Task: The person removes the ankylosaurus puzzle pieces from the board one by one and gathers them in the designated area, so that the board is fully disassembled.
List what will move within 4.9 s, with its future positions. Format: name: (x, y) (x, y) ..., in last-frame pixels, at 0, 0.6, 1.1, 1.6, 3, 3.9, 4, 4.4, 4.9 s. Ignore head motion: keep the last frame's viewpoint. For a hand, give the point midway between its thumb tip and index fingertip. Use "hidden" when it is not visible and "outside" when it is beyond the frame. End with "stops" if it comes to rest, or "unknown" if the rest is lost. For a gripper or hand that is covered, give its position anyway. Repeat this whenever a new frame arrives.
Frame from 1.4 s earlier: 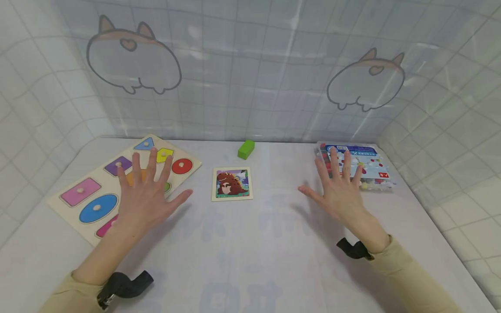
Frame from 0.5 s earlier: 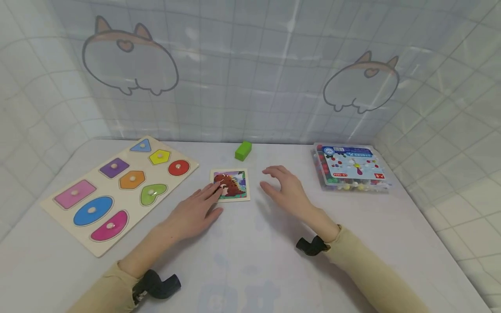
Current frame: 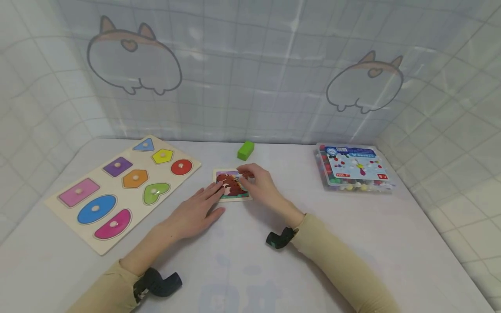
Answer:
purple and dark red corner jigsaw piece: (222, 177) (221, 176) (221, 175) (221, 176) (221, 175) (221, 175) (221, 175) (221, 174) (236, 170)
right hand: (231, 175) (215, 172) (215, 174) (214, 175) (213, 174) (213, 173) (214, 174) (214, 172) (228, 169)

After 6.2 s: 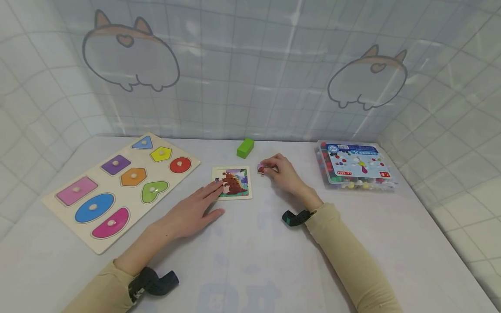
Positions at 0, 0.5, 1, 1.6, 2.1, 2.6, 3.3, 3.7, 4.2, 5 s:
right hand: (256, 167) (256, 169) (256, 168) (257, 168) (258, 167) (245, 164) (223, 174) stops

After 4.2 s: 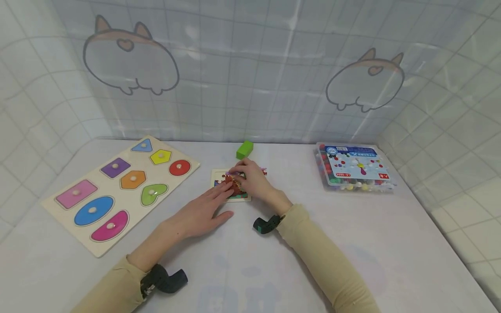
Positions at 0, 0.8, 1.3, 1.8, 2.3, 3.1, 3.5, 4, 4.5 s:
purple and orange-brown edge jigsaw piece: (231, 177) (232, 176) (232, 176) (232, 176) (231, 176) (231, 176) (232, 175) (248, 168) (269, 166)
right hand: (224, 176) (222, 176) (224, 175) (224, 175) (224, 174) (224, 174) (224, 173) (244, 167) (266, 166)

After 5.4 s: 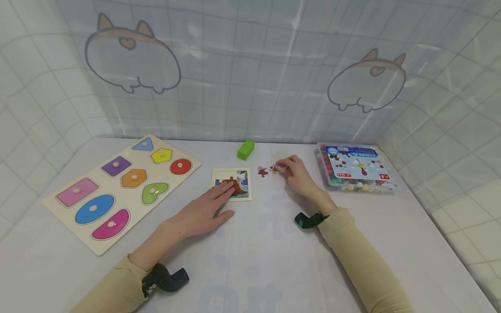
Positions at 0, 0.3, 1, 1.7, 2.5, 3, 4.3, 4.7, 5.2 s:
right hand: (273, 167) (273, 168) (273, 170) (273, 170) (274, 169) (274, 169) (236, 162) (236, 173) (235, 174)

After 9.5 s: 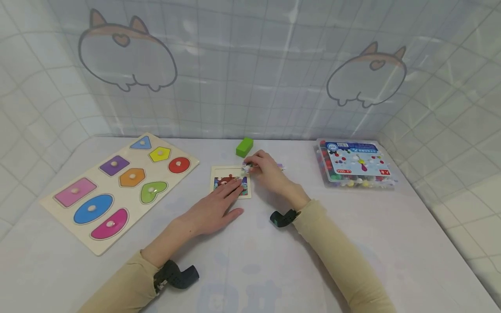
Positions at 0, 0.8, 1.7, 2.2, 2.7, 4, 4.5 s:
lilac and green corner jigsaw piece: (247, 167) (287, 164) (292, 166) stops
right hand: (240, 166) (279, 161) (286, 165) (285, 164) (282, 165) (284, 160) (284, 160)

